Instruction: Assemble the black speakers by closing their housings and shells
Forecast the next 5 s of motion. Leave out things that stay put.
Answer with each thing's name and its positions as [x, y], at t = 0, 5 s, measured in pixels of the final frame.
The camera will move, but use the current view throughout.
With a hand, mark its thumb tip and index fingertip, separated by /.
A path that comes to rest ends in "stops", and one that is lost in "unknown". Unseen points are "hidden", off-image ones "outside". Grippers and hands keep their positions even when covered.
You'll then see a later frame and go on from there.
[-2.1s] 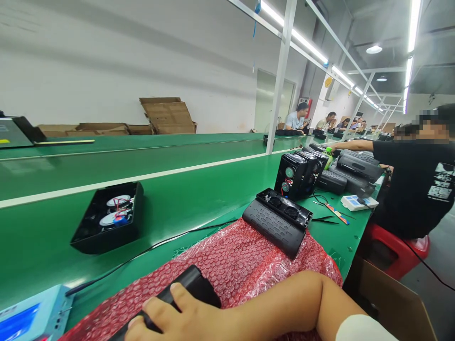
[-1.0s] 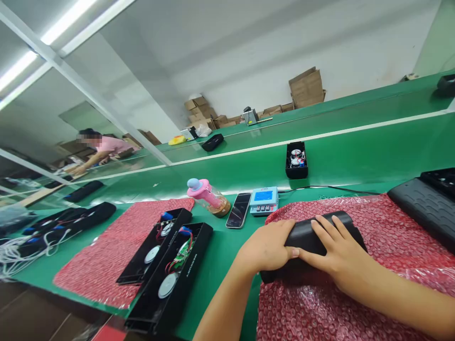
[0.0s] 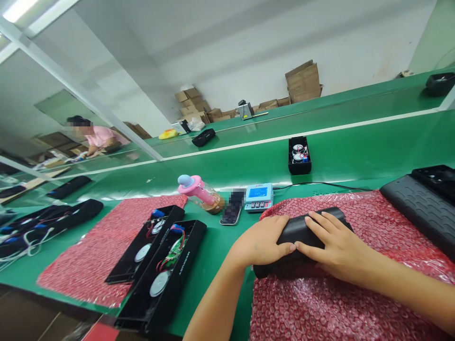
closed black speaker: [303, 242] [409, 148]
black speaker housing with two drivers: [299, 154] [366, 308]
left hand: [296, 247]/[295, 224] [307, 271]/[315, 268]
right hand: [314, 250]/[297, 244] [338, 298]/[352, 273]

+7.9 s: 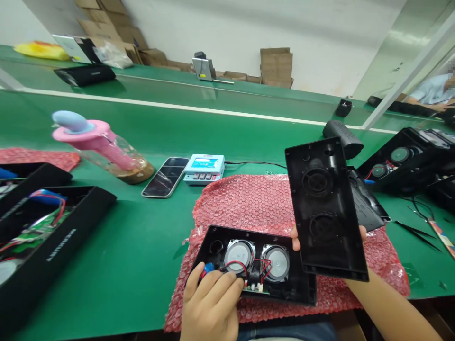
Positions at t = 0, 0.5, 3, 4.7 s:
black speaker housing with two drivers: [257, 264] [259, 263] [263, 271] [239, 298]
black speaker cover shell: [325, 208] [328, 202] [318, 223] [217, 292]
left hand: [231, 288]/[248, 287] [233, 285]/[248, 287] [239, 293]/[202, 276] [229, 303]/[202, 253]
right hand: [367, 229]/[299, 228] [363, 223]/[299, 227] [327, 270]/[320, 213] [245, 293]/[221, 246]

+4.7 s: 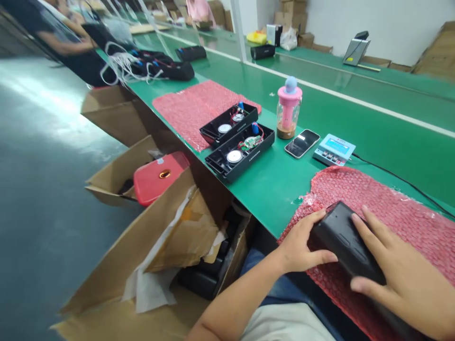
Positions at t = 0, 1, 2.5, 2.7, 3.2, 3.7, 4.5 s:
black speaker housing with two drivers: [352, 272] [386, 240] [385, 239] [383, 234] [383, 235] [384, 234] [386, 238]
black speaker cover shell: [355, 254] [395, 225] [395, 226] [393, 222] [393, 223] [394, 222] [397, 224]
left hand: [339, 266]/[324, 213] [369, 250]/[390, 204] [371, 250]/[390, 209] [363, 241]/[388, 207] [360, 239]/[388, 206] [364, 238]/[389, 207] [370, 247]/[393, 210]
right hand: [349, 272]/[351, 221] [423, 269]/[407, 237] [418, 268]/[404, 235] [416, 270]/[403, 236] [416, 272]/[404, 238] [415, 270]/[405, 238] [420, 270]/[404, 236]

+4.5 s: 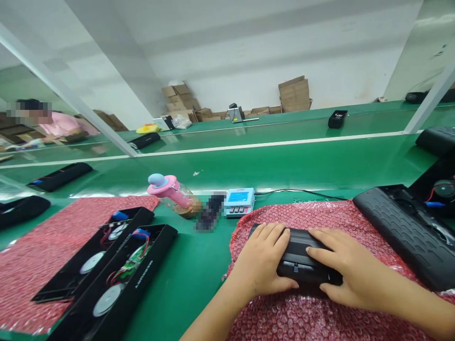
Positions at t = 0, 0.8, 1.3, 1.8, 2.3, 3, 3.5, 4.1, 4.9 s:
right hand: [330, 279]/[306, 256] [318, 278]/[292, 249] [301, 288]/[289, 267] [293, 280]/[290, 269] [299, 261]/[290, 263] [304, 267]/[292, 265] [304, 267]/[291, 266] [300, 262]/[294, 267] [297, 267]/[293, 265]

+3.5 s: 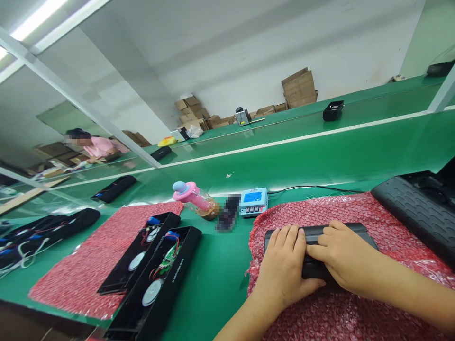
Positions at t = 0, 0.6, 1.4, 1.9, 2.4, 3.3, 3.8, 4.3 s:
left hand: [322, 283]/[306, 234] [323, 281]/[306, 233] [322, 283]/[305, 230] [314, 272]/[304, 231] [327, 280]/[305, 245] [326, 274]/[304, 242] [309, 266]/[303, 240] [308, 268]/[304, 243]
right hand: [322, 261]/[309, 260] [318, 255]/[312, 261] [315, 261]/[312, 259] [312, 272]/[308, 258] [321, 251]/[308, 243] [317, 258]/[304, 250] [315, 269]/[303, 250] [314, 268]/[304, 252]

